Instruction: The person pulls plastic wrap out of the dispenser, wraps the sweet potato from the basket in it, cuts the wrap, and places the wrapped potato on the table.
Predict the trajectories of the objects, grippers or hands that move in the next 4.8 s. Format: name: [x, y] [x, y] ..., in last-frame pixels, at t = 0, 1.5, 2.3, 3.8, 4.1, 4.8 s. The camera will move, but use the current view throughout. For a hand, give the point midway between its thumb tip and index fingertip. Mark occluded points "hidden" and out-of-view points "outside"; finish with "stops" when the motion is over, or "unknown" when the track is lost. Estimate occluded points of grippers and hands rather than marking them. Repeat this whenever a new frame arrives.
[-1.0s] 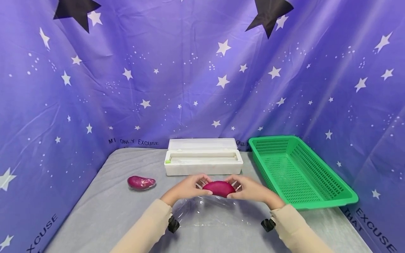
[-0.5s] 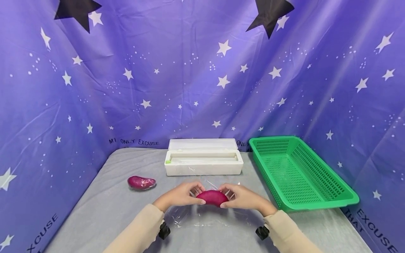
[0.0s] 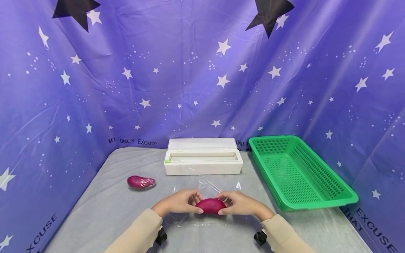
left hand: [204, 208] [192, 224] [189, 225] [195, 201] [196, 198] [194, 192]
right hand: [220, 208] [234, 223] [233, 228] [229, 202] [229, 198] [227, 197]

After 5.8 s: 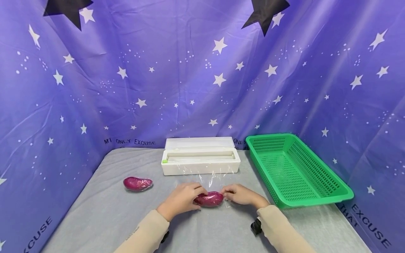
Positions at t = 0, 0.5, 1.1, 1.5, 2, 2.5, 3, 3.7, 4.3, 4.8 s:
purple sweet potato: [209, 199] [207, 198] [205, 197] [205, 195] [205, 195] [205, 193] [204, 190] [204, 187] [205, 186] [205, 182]
clear plastic wrap sheet: [209, 188] [209, 189] [205, 188] [205, 187] [205, 186] [204, 184] [205, 183] [204, 180] stops
left hand: [207, 203] [205, 201] [205, 198] [205, 197] [204, 197] [202, 195] [196, 194] [204, 189] [207, 188] [206, 185]
right hand: [225, 197] [227, 192] [212, 200] [212, 199] [211, 198] [211, 195] [211, 192] [211, 186] [211, 184] [214, 179]

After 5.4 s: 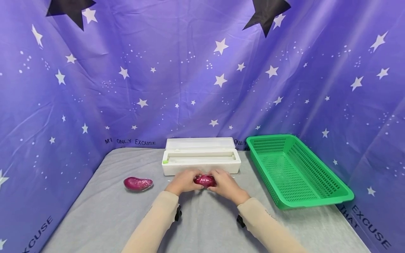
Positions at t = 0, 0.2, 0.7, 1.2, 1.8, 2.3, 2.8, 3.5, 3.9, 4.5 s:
left hand: [207, 182] [207, 181] [203, 181] [203, 178] [203, 178] [203, 179] [203, 179] [203, 179] [201, 177] [182, 162]
right hand: [210, 183] [211, 183] [211, 181] [210, 180] [210, 178] [213, 175] [226, 162] [238, 159] stops

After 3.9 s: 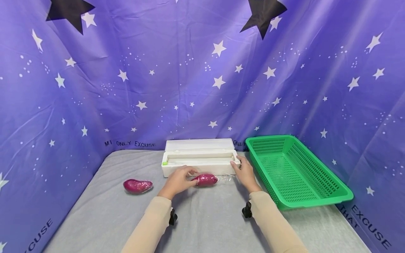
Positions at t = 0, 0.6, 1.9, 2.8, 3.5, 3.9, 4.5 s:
small green slide cutter: [165, 164] hidden [166, 164] [171, 163] [174, 163] stops
left hand: [200, 178] [181, 163] [172, 166] [174, 164] [176, 165] stops

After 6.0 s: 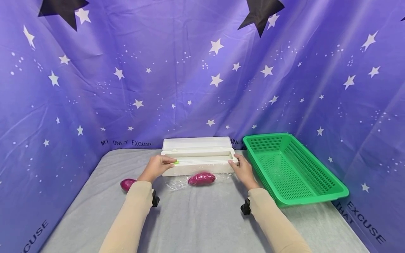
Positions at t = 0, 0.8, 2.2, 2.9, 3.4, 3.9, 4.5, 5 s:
small green slide cutter: [177, 162] [179, 162] [182, 162] [185, 162] [186, 161] [187, 162] [188, 161] [191, 161]
left hand: [177, 165] [179, 165] [183, 164] [186, 165] [186, 165] [190, 164] stops

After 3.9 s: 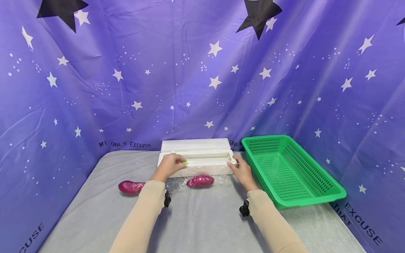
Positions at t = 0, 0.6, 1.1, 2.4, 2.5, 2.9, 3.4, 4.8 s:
small green slide cutter: [185, 163] [187, 163] [189, 162] [194, 163] [194, 163] [196, 162] [203, 162] [208, 162]
left hand: [189, 165] [189, 165] [191, 165] [198, 164] [197, 165] [199, 164] [200, 164] [210, 162]

